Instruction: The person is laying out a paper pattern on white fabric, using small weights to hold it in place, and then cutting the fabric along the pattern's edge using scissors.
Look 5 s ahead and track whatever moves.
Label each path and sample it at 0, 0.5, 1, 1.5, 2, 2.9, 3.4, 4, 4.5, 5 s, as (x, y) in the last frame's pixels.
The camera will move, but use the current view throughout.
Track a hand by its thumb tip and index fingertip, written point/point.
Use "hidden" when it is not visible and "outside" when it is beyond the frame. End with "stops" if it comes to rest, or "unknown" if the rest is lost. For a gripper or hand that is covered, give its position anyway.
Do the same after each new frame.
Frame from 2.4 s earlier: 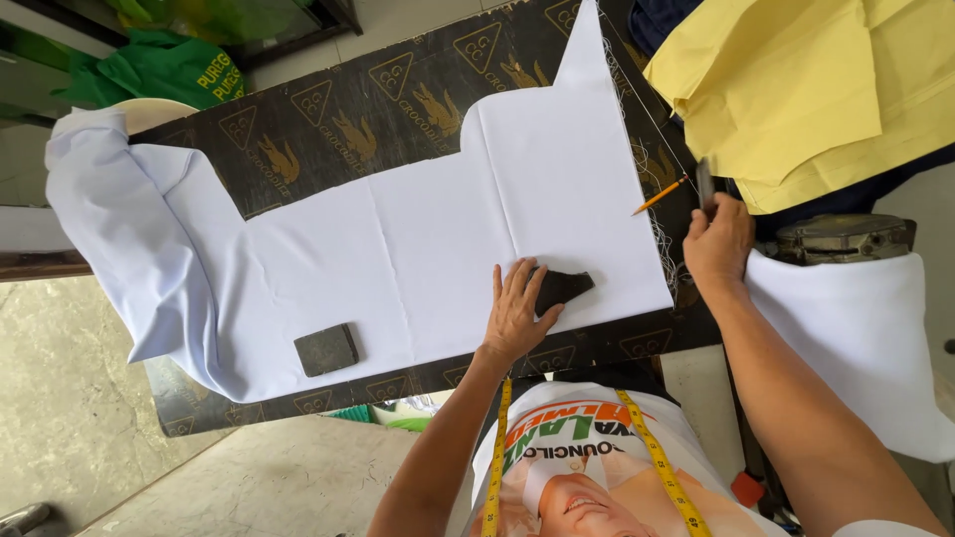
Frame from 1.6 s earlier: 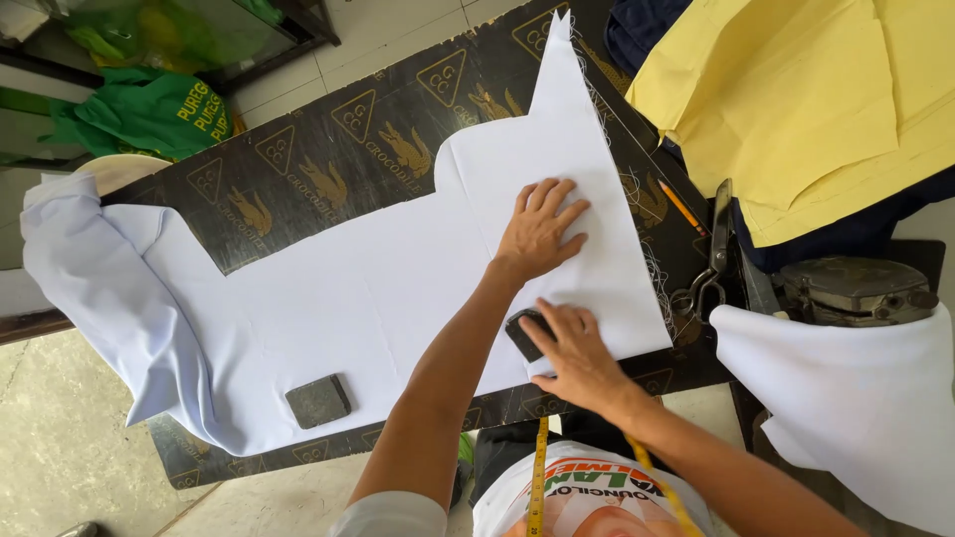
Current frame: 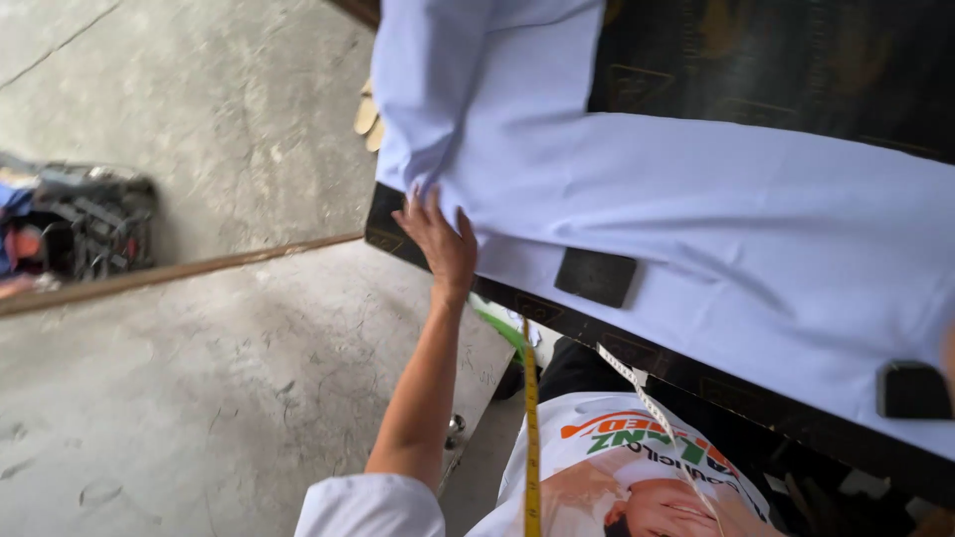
angular black weight: (913, 391) (913, 391) (925, 382) (928, 389) outside stops
rectangular black weight: (595, 276) (595, 276) (595, 276) (600, 280) (584, 46) (574, 42) stops
yellow paper pattern: outside outside outside outside outside outside outside (941, 334) (709, 342) (742, 271)
large white fabric: (657, 209) (676, 212) (724, 216) stops
left hand: (460, 211)/(439, 186) (586, 70)/(563, 24) (609, 130)/(604, 82) (595, 303)/(609, 267) (589, 76)/(587, 40) unknown

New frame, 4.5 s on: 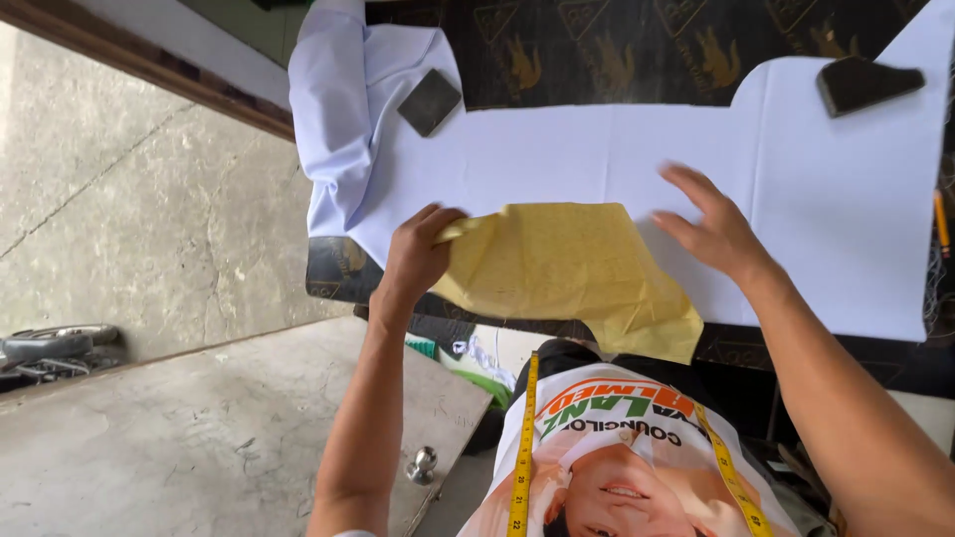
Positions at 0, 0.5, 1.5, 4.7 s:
yellow paper pattern: (567, 273) (524, 183) (619, 235) (628, 251)
large white fabric: (575, 161) (575, 161) (575, 161) (518, 145)
left hand: (441, 237)/(469, 213) (355, 94)/(363, 75) (443, 247)/(416, 247) (352, 265)/(318, 263)
right hand: (657, 218)/(665, 171) (685, 244)/(685, 245) (797, 277)/(839, 280) unknown

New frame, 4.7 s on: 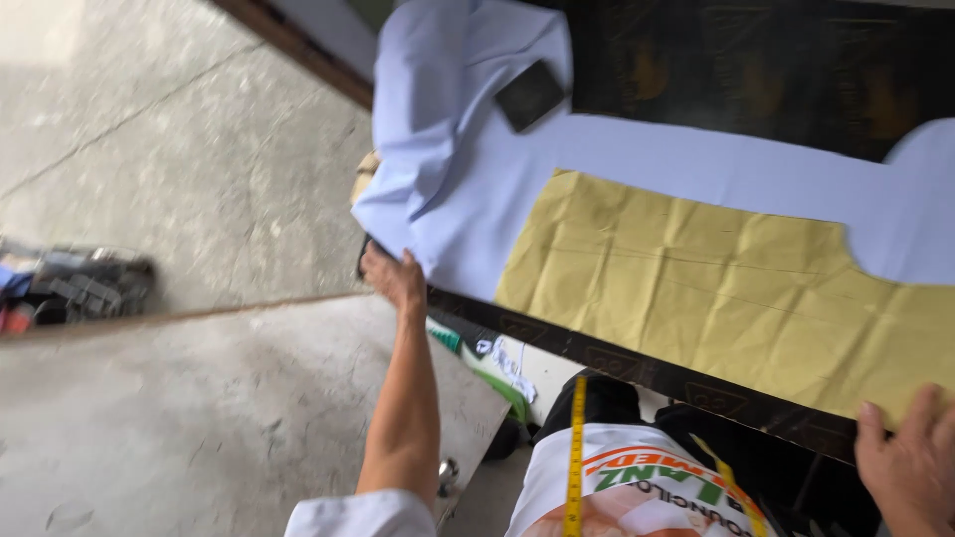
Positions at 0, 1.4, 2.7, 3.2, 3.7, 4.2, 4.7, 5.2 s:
yellow paper pattern: (716, 291) (736, 297) (756, 295) (771, 292) (785, 298) (797, 297) (797, 296) (837, 302)
large white fabric: (612, 152) (686, 163) stops
left hand: (409, 251)/(375, 243) outside outside outside outside outside outside outside

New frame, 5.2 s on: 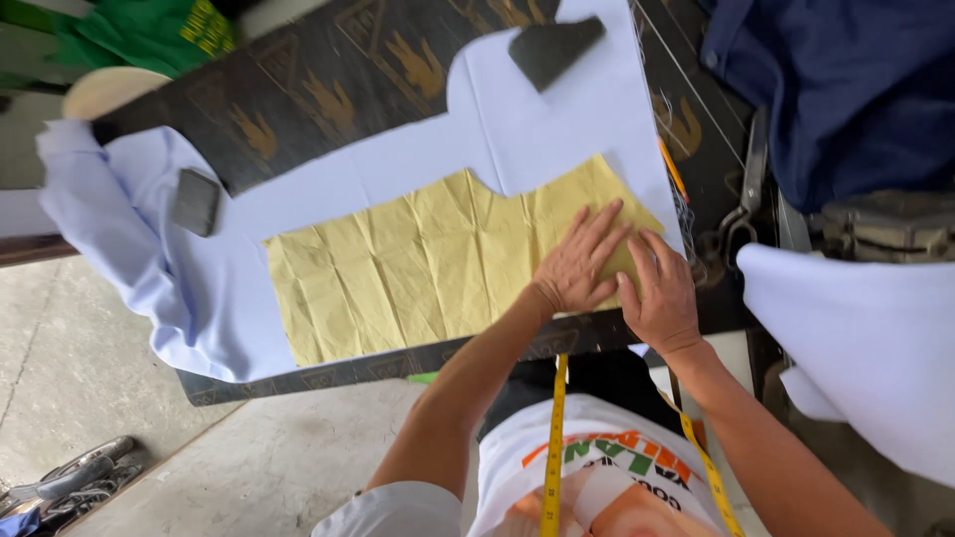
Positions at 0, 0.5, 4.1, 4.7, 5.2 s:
angular black weight: (552, 49) (574, 48) (570, 248) stops
yellow paper pattern: (455, 265) (495, 262) (461, 249) (400, 257) (418, 254)
left hand: (624, 282)/(636, 222) (568, 84)/(550, 28) (315, 327)/(310, 328) (297, 324)/(294, 326) (302, 325)/(295, 328)
right hand: (624, 278)/(628, 242) (611, 278)/(620, 247) (444, 181)/(425, 151) (312, 374)/(297, 352) (321, 382)/(305, 356)

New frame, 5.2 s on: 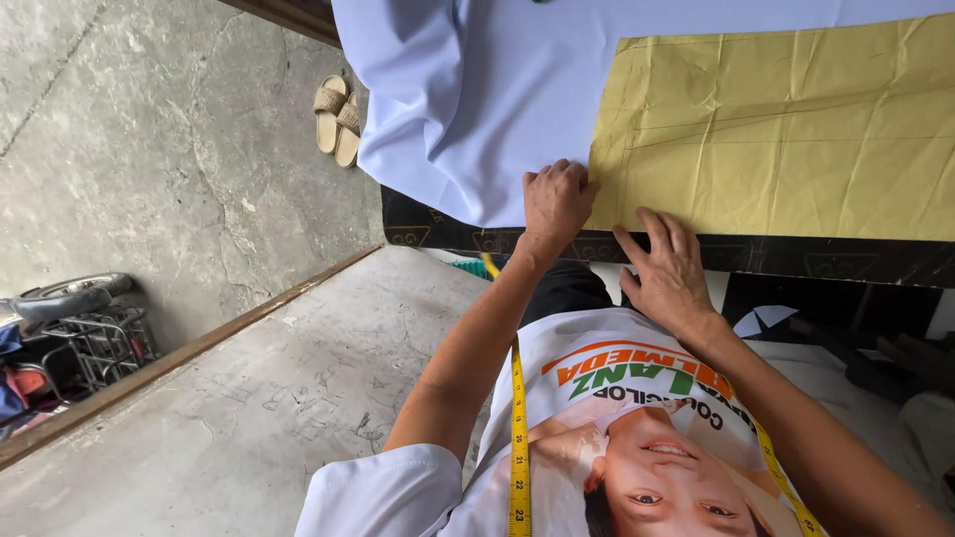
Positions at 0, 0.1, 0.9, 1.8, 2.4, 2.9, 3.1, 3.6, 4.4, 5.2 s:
rectangular black weight: outside outside (630, 33) (700, 159) (700, 159) (711, 156) (709, 159) (707, 155) (699, 170) (737, 156)
yellow paper pattern: (798, 134) (793, 137) (860, 147) (860, 147) (860, 147) (689, 162) (765, 137) (807, 113) (824, 117) (919, 138)
left hand: (592, 189)/(581, 189) (591, 187)/(578, 185) (625, 76)/(635, 15) (893, 265)/(903, 209) (614, 233)/(584, 231) (607, 227)/(598, 227) (591, 230)/(595, 234) (587, 224)/(588, 230) (588, 229)/(589, 233) (665, 154)/(656, 110)
right hand: (624, 267)/(616, 228) (624, 270)/(616, 232) (621, 268)/(613, 227) (929, 261)/outside (794, 212)/(793, 170) (723, 188)/(715, 127) (718, 186)/(709, 137) (722, 190)/(717, 136) (713, 201)/(707, 147) outside

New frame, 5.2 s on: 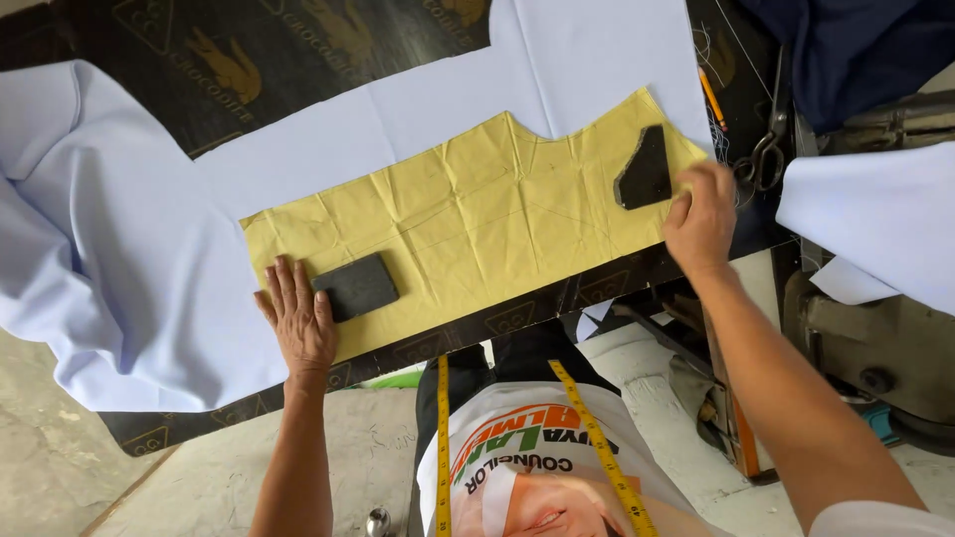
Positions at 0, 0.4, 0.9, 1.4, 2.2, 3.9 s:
left hand: (323, 294)/(299, 262) (320, 298)/(292, 266) (388, 285)/(363, 253) (351, 254)/(329, 218) (551, 207)/(536, 170) (413, 350)/(372, 332)
right hand: (682, 194)/(680, 179) (676, 178)/(676, 146) (636, 216)/(660, 175) (590, 194)/(608, 177) (703, 182)/(706, 147) unknown

